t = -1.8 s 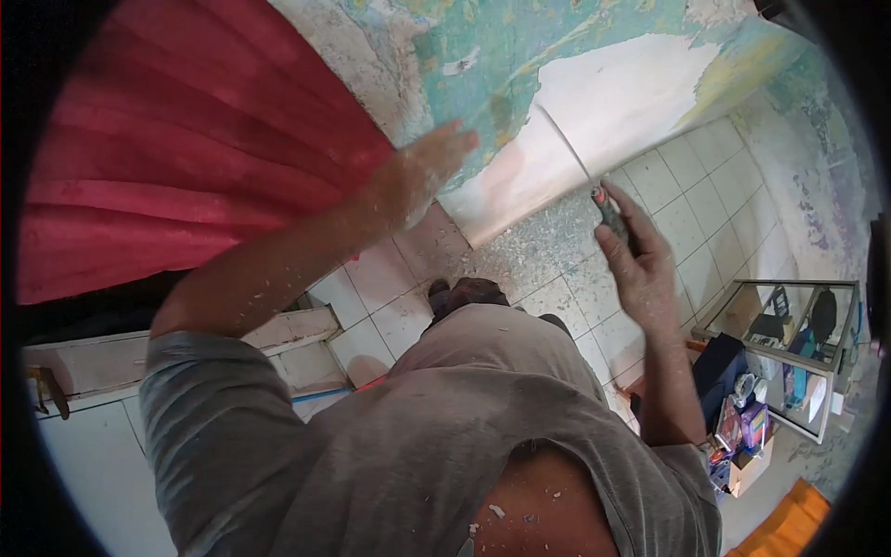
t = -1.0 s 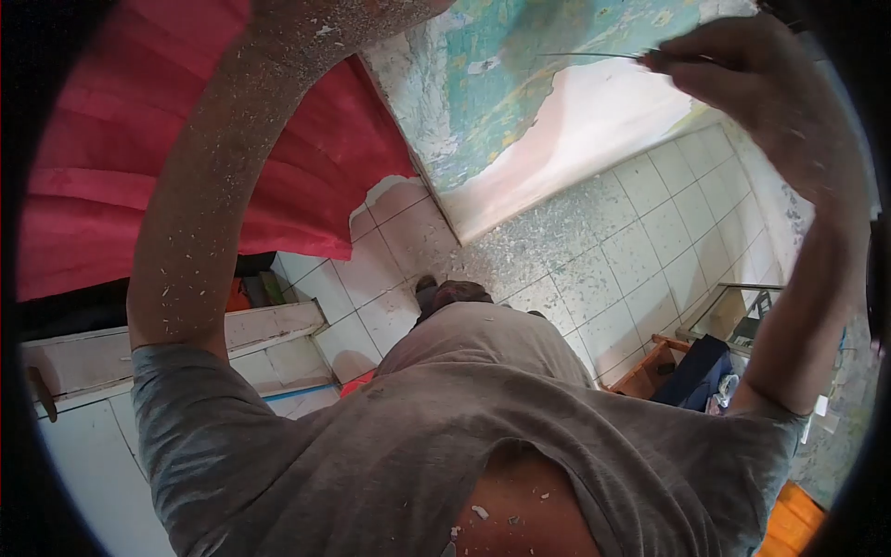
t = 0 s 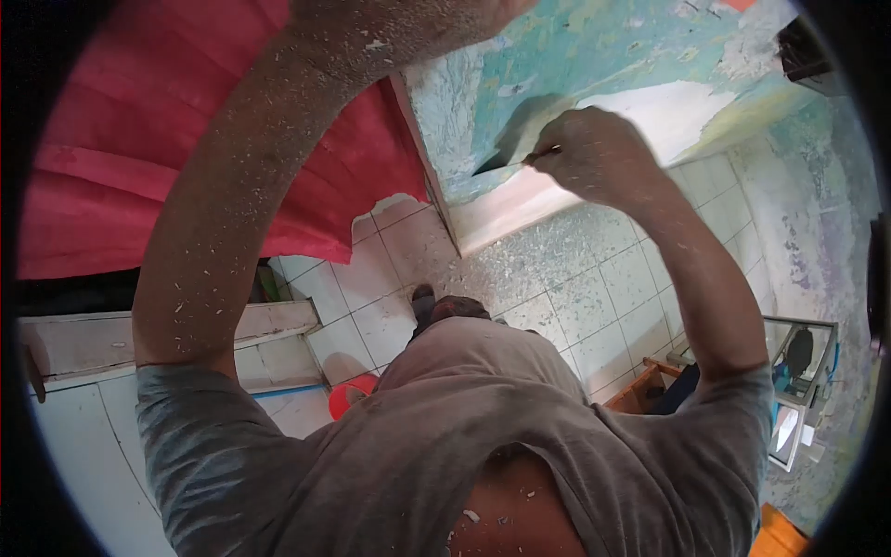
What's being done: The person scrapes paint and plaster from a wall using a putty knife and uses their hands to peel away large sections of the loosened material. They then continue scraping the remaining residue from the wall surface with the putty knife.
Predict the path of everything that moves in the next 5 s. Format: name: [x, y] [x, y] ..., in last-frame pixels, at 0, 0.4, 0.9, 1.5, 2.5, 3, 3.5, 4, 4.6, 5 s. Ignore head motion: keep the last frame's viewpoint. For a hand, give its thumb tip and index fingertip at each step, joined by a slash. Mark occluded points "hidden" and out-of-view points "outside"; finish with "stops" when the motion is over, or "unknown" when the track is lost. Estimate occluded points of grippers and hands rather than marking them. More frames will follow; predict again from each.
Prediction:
metal putty knife: [523, 162] [502, 185] [519, 206] [557, 188] [510, 218] [490, 232] [500, 210] [503, 221] [495, 230] [472, 241]
left hand: outside outside outside [472, 6]/outside [521, 217]/[531, 259] [502, 261]/[492, 296] [514, 227]/[506, 259] [514, 241]/[510, 274] [510, 244]/[510, 272] [493, 257]/[493, 286]
right hand: [554, 156]/[563, 142] [518, 184]/[522, 178] [537, 215]/[536, 209] [580, 202]/[575, 194] [511, 244]/[504, 227] [481, 265]/[487, 246] [482, 244]/[483, 232] [492, 252]/[489, 239] [475, 261]/[478, 248] [457, 267]/[463, 253]

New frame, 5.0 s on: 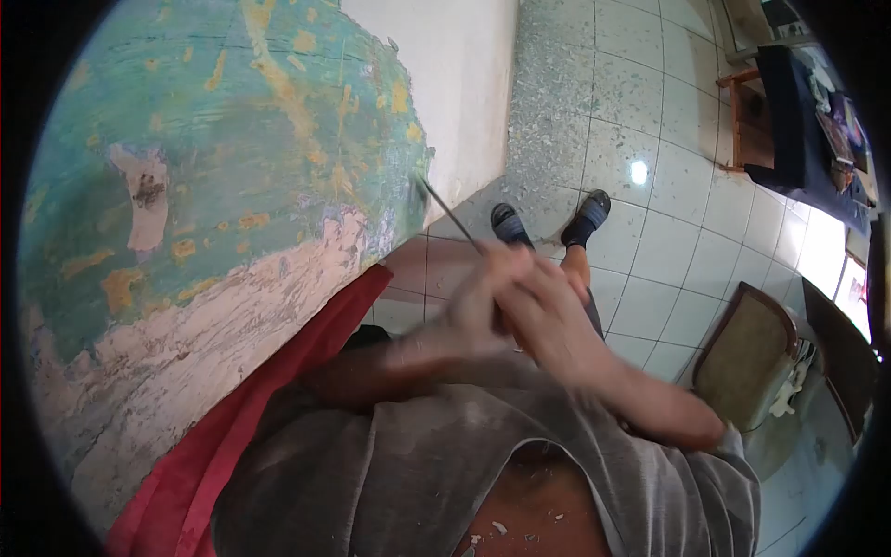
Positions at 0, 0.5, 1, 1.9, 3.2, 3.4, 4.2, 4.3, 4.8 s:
metal putty knife: [477, 246] [467, 199] [494, 240] [489, 206] [483, 219] [478, 162] [471, 203] [463, 159] [488, 215]
left hand: [519, 238]/[557, 264] [499, 206]/[541, 230] [535, 240]/[576, 263] [531, 216]/[569, 230] [522, 226]/[548, 241] [514, 176]/[549, 197] [517, 211]/[536, 229] [507, 186]/[527, 205] [531, 226]/[546, 236]
right hand: [499, 293]/[487, 262] [494, 277]/[475, 239] [519, 280]/[502, 245] [518, 265]/[502, 243] [507, 249]/[495, 223] [498, 210]/[488, 185] [498, 249]/[486, 211] [490, 223]/[480, 186] [512, 259]/[499, 228]

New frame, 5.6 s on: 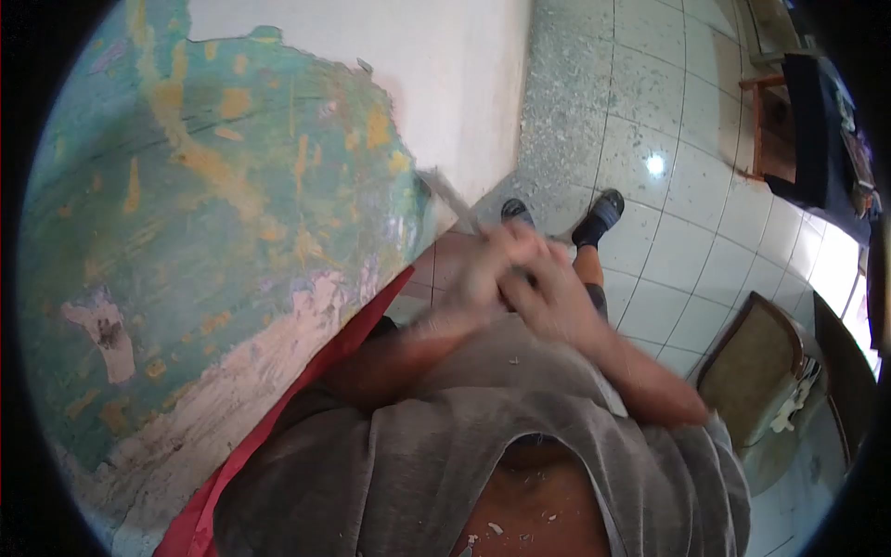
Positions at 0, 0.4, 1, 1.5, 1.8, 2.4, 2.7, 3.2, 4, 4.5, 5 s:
metal putty knife: [476, 226] [480, 213] [494, 247] [477, 245] [482, 257] [497, 208] [496, 222] [492, 219] [502, 225] [479, 216] [480, 172]
left hand: [529, 250]/[544, 261] [527, 225]/[544, 235] [541, 257]/[569, 279] [533, 258]/[552, 277] [535, 260]/[551, 278] [537, 210]/[558, 229] [540, 218]/[574, 246] [545, 239]/[554, 271] [551, 225]/[557, 256] [544, 242]/[553, 268] [524, 193]/[538, 224]
right hand: [510, 279]/[498, 248] [515, 268]/[503, 239] [525, 296]/[512, 255] [509, 293]/[497, 249] [509, 289]/[498, 255] [527, 267]/[512, 222] [530, 283]/[522, 244] [531, 279]/[523, 263] [537, 262]/[532, 243] [529, 278]/[521, 245] [511, 234]/[505, 220]

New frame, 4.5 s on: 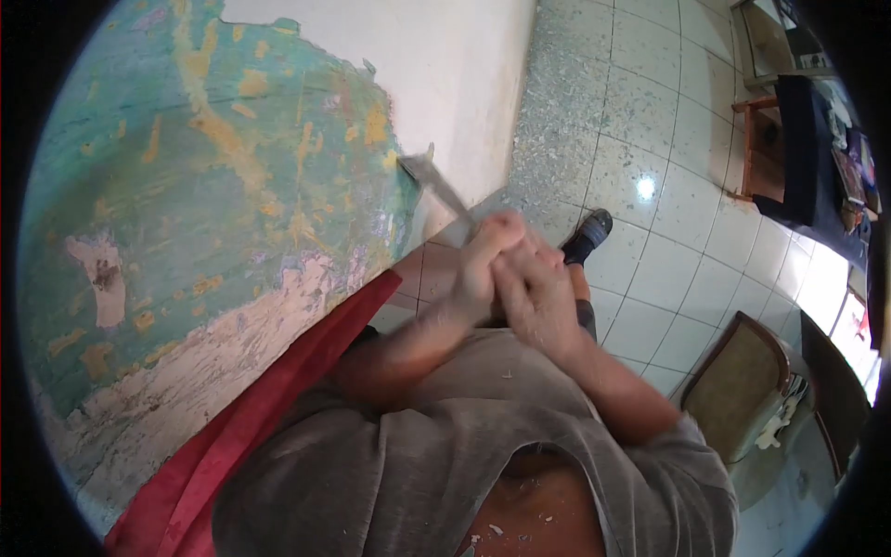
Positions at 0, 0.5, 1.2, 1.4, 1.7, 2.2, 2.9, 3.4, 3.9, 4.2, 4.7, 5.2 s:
metal putty knife: [466, 217] [470, 174] [490, 196] [484, 246] [478, 212] [476, 239] [480, 203] [479, 250] [454, 168] [472, 220] [485, 159] [479, 192]
left hand: [528, 243]/[536, 270] [511, 195]/[523, 226] [533, 207]/[541, 237] [536, 264]/[542, 297] [529, 229]/[536, 266] [535, 256]/[543, 285] [543, 222]/[552, 251] [531, 268]/[540, 294] [507, 189]/[518, 222] [534, 218]/[540, 244] [529, 166]/[540, 207] [518, 200]/[529, 236]
right hand: [513, 279]/[506, 247] [496, 235]/[492, 222] [519, 249]/[513, 236] [520, 306]/[512, 282] [514, 274]/[506, 263] [514, 294]/[503, 269] [523, 270]/[506, 239] [515, 305]/[509, 285] [494, 235]/[490, 224] [513, 256]/[509, 238] [523, 217]/[516, 206] [511, 246]/[504, 236]

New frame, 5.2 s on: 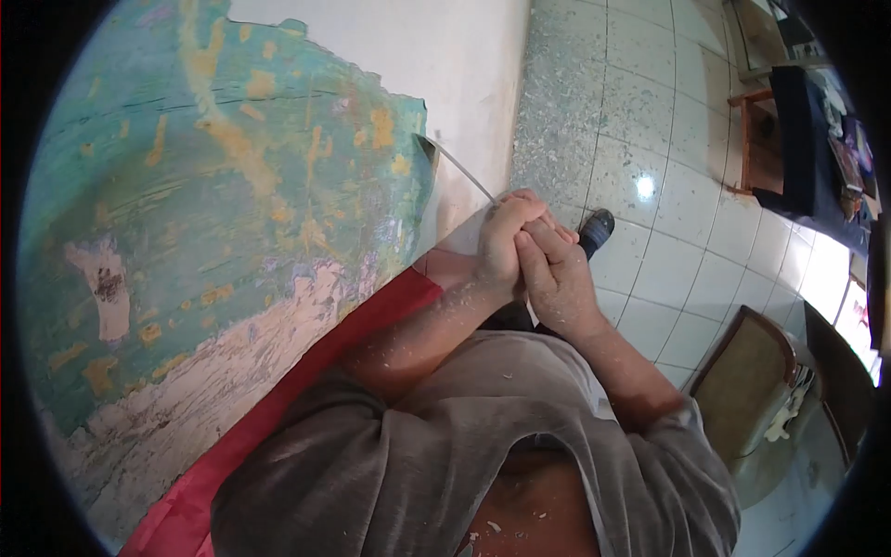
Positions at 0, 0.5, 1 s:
left hand: [527, 201]/[538, 237] [528, 198]/[540, 219] [527, 221]/[538, 250]
right hand: [521, 248]/[514, 239] [524, 238]/[515, 221] [521, 241]/[513, 232]

